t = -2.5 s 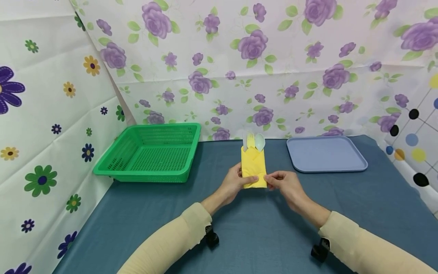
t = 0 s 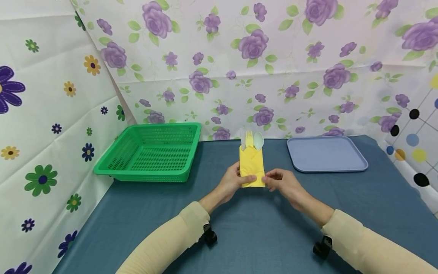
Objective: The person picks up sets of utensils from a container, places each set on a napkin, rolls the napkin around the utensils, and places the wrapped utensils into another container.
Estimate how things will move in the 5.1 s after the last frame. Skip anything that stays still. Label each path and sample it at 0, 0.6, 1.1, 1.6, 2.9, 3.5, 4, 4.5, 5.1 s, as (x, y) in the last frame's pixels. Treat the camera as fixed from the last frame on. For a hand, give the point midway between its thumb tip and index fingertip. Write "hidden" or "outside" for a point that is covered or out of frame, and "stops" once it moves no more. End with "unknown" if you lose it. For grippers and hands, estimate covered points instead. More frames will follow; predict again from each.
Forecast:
yellow napkin bundle with plastic utensils: (252, 161) (254, 163) (253, 164) (252, 161) (249, 158) (244, 156) (236, 152) (229, 150) (224, 148)
left hand: (252, 169) (253, 170) (253, 172) (252, 170) (248, 165) (243, 163) (234, 158) (228, 157) (223, 155)
right hand: (259, 177) (261, 175) (259, 176) (259, 181) (255, 180) (250, 174) (242, 167) (237, 165) (230, 163)

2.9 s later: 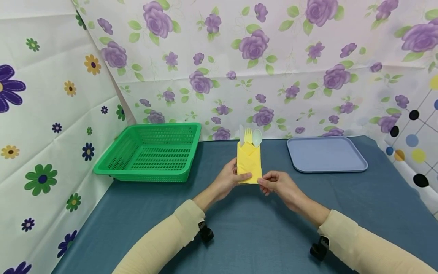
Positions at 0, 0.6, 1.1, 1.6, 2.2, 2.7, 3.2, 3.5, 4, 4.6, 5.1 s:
yellow napkin bundle with plastic utensils: (249, 158) (244, 157) (236, 153) (229, 150) (224, 148) (215, 146) (204, 143) (200, 142) (194, 140) (188, 140) (184, 142)
left hand: (248, 165) (243, 163) (234, 158) (228, 157) (223, 155) (214, 152) (204, 149) (200, 149) (194, 147) (187, 147) (184, 148)
right hand: (255, 180) (250, 174) (242, 167) (237, 165) (230, 163) (221, 160) (210, 157) (206, 157) (200, 155) (193, 154) (189, 155)

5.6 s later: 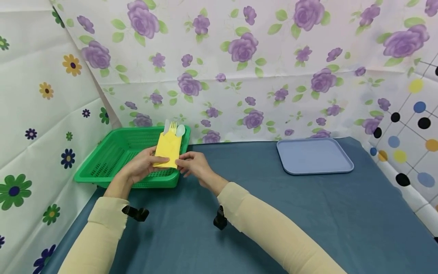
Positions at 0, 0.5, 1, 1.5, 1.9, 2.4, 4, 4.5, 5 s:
yellow napkin bundle with plastic utensils: (169, 146) (165, 146) (162, 147) (162, 148) (162, 148) (164, 151) hidden (171, 161) (171, 163)

